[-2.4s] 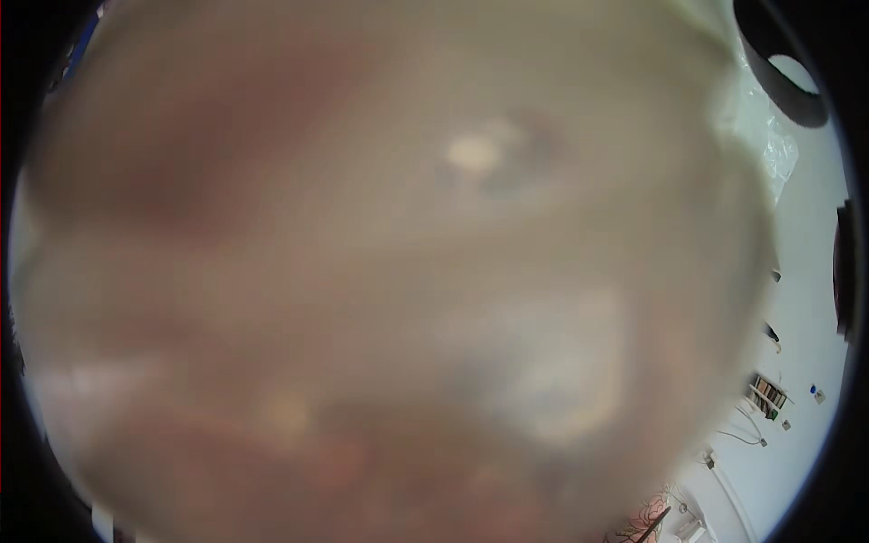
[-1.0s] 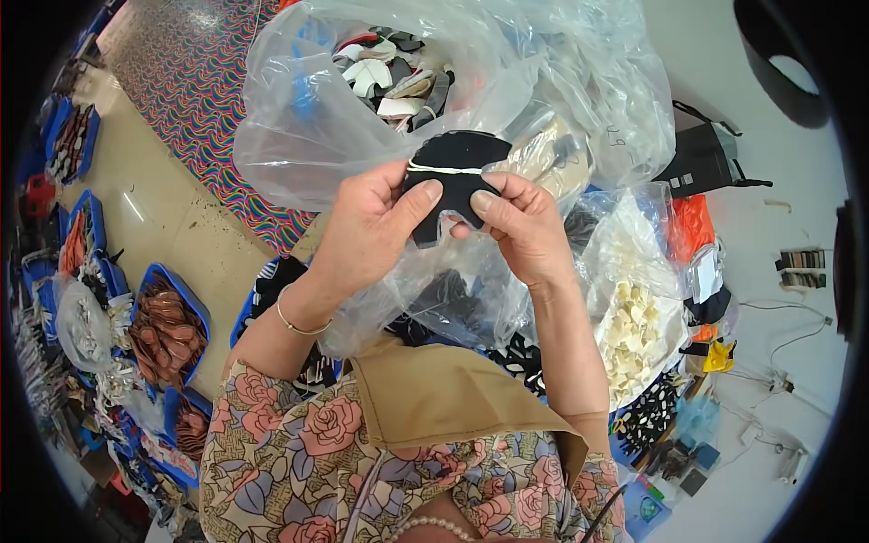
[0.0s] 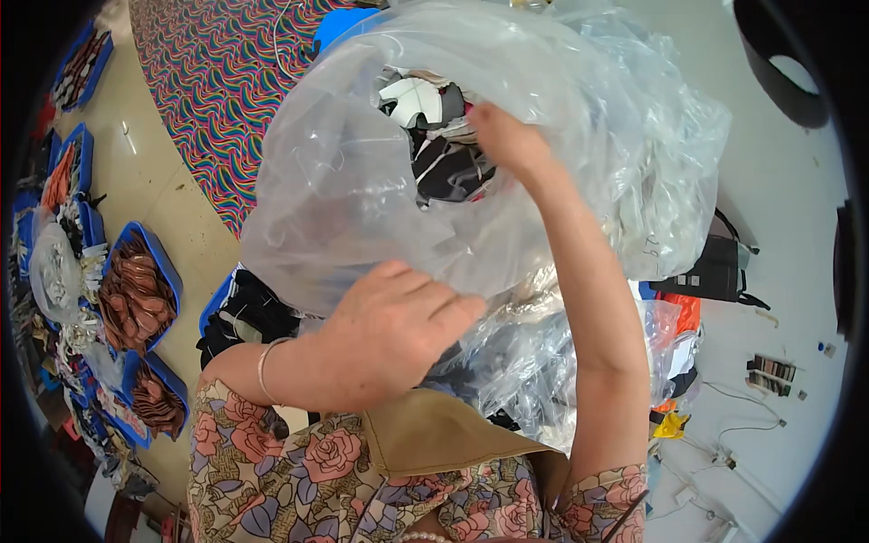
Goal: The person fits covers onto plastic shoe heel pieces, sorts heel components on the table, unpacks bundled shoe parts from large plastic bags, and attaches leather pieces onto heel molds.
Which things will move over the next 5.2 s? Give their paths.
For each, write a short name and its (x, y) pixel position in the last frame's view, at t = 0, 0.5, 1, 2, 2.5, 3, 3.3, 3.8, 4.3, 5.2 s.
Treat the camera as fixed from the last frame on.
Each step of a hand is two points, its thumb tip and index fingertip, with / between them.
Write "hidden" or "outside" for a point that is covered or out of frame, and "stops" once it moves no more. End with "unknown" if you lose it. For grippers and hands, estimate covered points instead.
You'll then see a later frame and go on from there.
large clear plastic bag: (414, 176) (412, 155) (408, 165) (402, 189) (419, 206) (413, 204) (419, 208) (432, 201) (445, 197) (443, 214)
tan and white bundle of heel covers: hidden (466, 130) (466, 130) (466, 130) (448, 159) (450, 157) (458, 164) (468, 173) stops
left hand: (443, 342)/(466, 298) (438, 324)/(462, 273) (414, 333)/(462, 304) (435, 368)/(474, 338) (432, 416)/(471, 400) (445, 421)/(480, 407) (459, 428)/(489, 411) (466, 417)/(495, 405) (450, 439)/(497, 406) (457, 431)/(485, 424)
right hand: (466, 114)/(466, 109) (477, 66)/(478, 63) (482, 75)/(481, 71) (489, 79)/(482, 76) (469, 174)/(453, 170) (464, 167)/(431, 147) (488, 202)/(444, 189) (434, 154)/(443, 150) unknown

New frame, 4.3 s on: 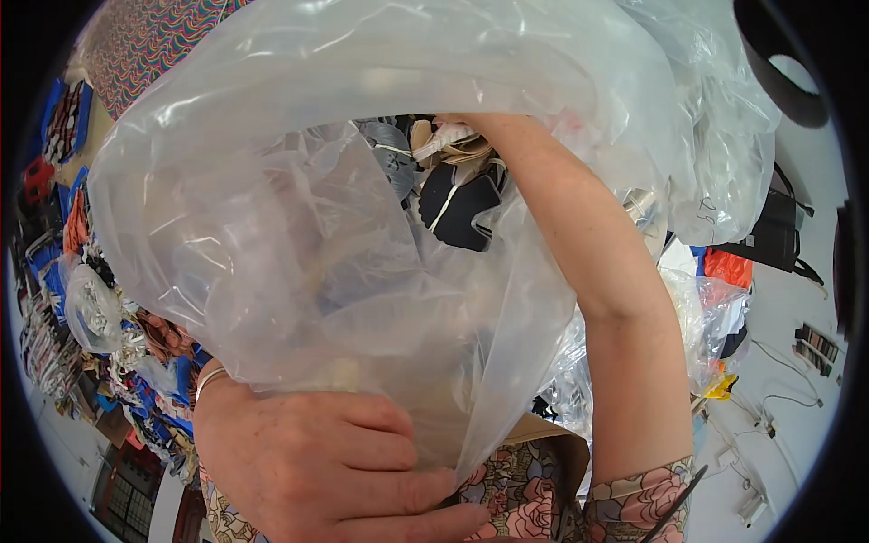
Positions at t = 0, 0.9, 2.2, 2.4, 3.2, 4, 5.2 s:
large clear plastic bag: (380, 224) (390, 241) (448, 265) (448, 265) (390, 224) (341, 213) (372, 160)
dark grey bundle with yellow band: hidden hidden (511, 363) (505, 341) (448, 288) hidden hidden
tan and white bundle of heel covers: (451, 143) (451, 143) (451, 143) (451, 143) (416, 120) (419, 171) (403, 156)
left hand: (405, 532)/(464, 502) (421, 516)/(459, 506) (466, 336)/(467, 300) (474, 325)/(459, 317) (427, 403)/(437, 348) (275, 232)/(285, 140) (181, 26)/outside

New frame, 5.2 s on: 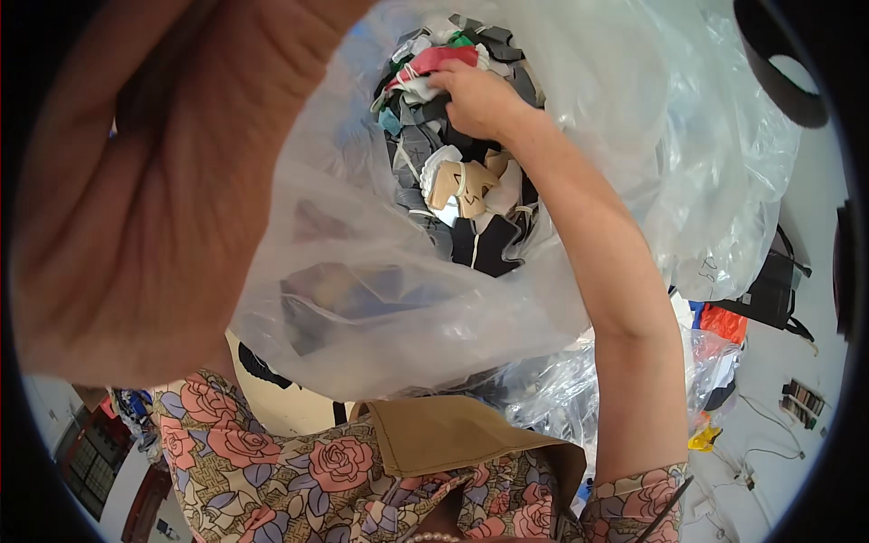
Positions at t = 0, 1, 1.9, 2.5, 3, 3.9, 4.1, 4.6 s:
large clear plastic bag: (455, 190) (456, 158) (461, 231) (485, 263) (472, 317) (450, 380) (497, 338) (446, 282)
black bundle with white tie: hidden hidden hidden hidden hidden (444, 200) (485, 186) (465, 245)
left hand: (311, 12)/outside outside (345, 67)/outside (275, 345)/(287, 234) (352, 441)/(354, 342) (266, 365)/(253, 289) (322, 255)/(353, 122) (426, 338)/(421, 278)
right hand: (455, 104)/(433, 83) (478, 117)/(470, 114) (522, 75)/(518, 67) (511, 214)/(502, 205) (501, 251)/(485, 225) (455, 205)/(452, 185) (493, 198)/(485, 182) (477, 259)/(464, 242)

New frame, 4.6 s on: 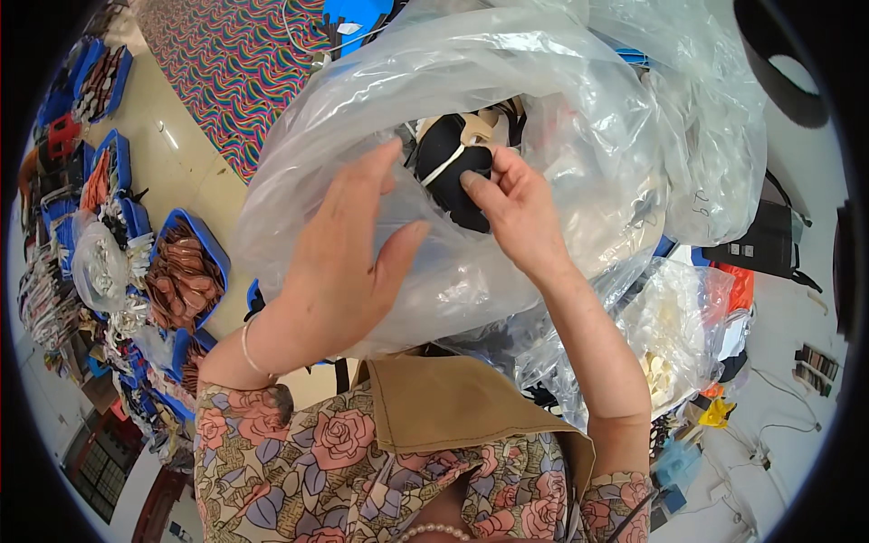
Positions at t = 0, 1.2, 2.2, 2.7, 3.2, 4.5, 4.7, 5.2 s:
large clear plastic bag: (448, 183) (448, 183) (379, 157) (380, 164) (389, 173) (426, 195) stops
black bundle with white tie: (454, 168) (450, 185) (306, 149) (305, 146) (385, 111) (421, 195) (431, 205) (450, 205)
grey scalloped bundle with white string: hidden hidden (411, 120) (411, 122) (455, 126) (469, 220) (483, 232) (466, 247)
left hand: (417, 226)/(410, 165) (418, 178)/(427, 163) (302, 143)/(304, 128) (306, 148)/(309, 124) (356, 136)/(398, 106) (415, 214)/(442, 177) (432, 230)/(456, 189) (453, 200)/(465, 190)
right hand: (465, 180)/(452, 167) (472, 206)/(459, 178) (412, 120)/(425, 98) (418, 150)/(424, 134) (469, 138)/(485, 112) (513, 221)/(509, 183) (523, 235)/(521, 193) (490, 198)/(491, 187)

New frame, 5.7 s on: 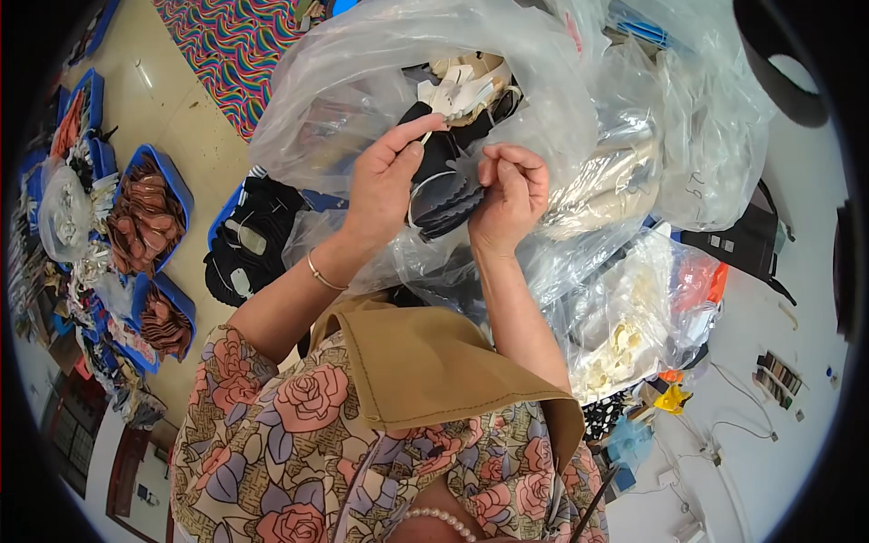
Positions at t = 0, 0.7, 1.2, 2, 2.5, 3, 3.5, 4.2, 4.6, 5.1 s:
black bundle with white tie: (437, 156) (431, 165) (377, 155) (388, 197) (387, 209) (389, 205) (391, 202) (390, 206) (375, 214) (357, 212)
grey scalloped bundle with white string: (448, 204) (437, 216) (429, 202) (421, 197) (425, 197) (424, 192) (425, 190) (421, 194) (428, 189) (418, 208)
left hand: (418, 148)/(438, 124) (416, 160)/(431, 131) (374, 174)/(401, 159) (397, 209)/(393, 199) (398, 192)/(400, 191) (402, 187)/(406, 184) (403, 186)/(407, 186) (399, 194)/(402, 196) (375, 218)/(394, 159) (368, 188)/(377, 186)
right hand: (503, 162)/(507, 152) (463, 209)/(473, 196) (459, 211)/(468, 201) (429, 215)/(431, 205) (428, 206)/(439, 204) (419, 197)/(446, 185) (421, 185)/(444, 191) (424, 187)/(445, 190) (432, 208)/(451, 175) (426, 230)/(437, 192)

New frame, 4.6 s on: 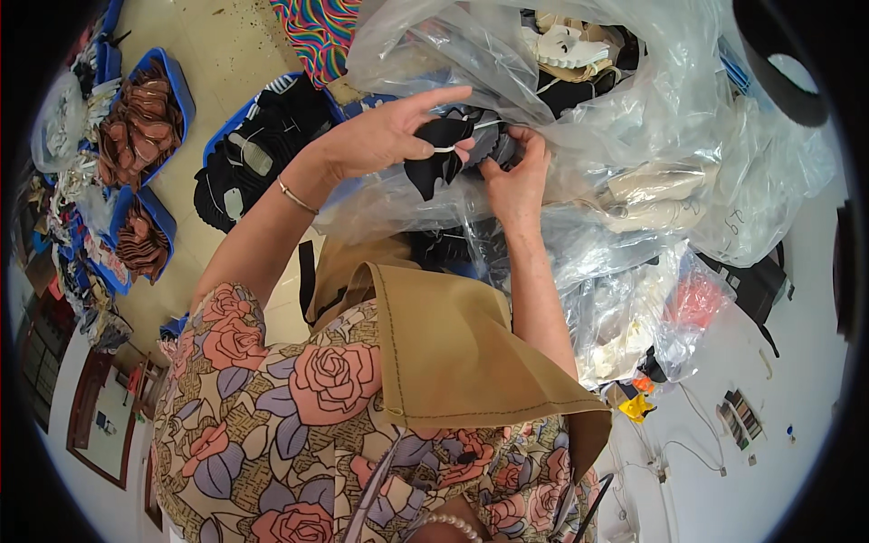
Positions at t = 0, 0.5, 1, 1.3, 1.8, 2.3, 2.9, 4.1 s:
large clear plastic bag: (523, 75) (523, 75) (523, 40) stops
black bundle with white tie: (437, 151) (424, 142) (461, 37) (488, 51) (556, 220) (547, 277) (490, 308) (471, 319)
grey scalloped bundle with white string: (489, 140) (479, 157) (604, 34) (558, 8) (558, 8) hidden hidden hidden
left hand: (441, 154)/(472, 97) (447, 119)/(454, 119) (490, 14)/outside (502, 31)/(508, 5) (567, 203)/(581, 169) (538, 281)/(553, 238) (471, 313)/(495, 287) (454, 323)/(470, 305)
right hand: (487, 161)/(517, 133) (481, 184)/(500, 146) (600, 50)/(634, 37) (577, 50)/(597, 35) (580, 231)/(569, 222) (569, 289)/(556, 277) (458, 331)/(480, 331) (460, 334)/(468, 333)

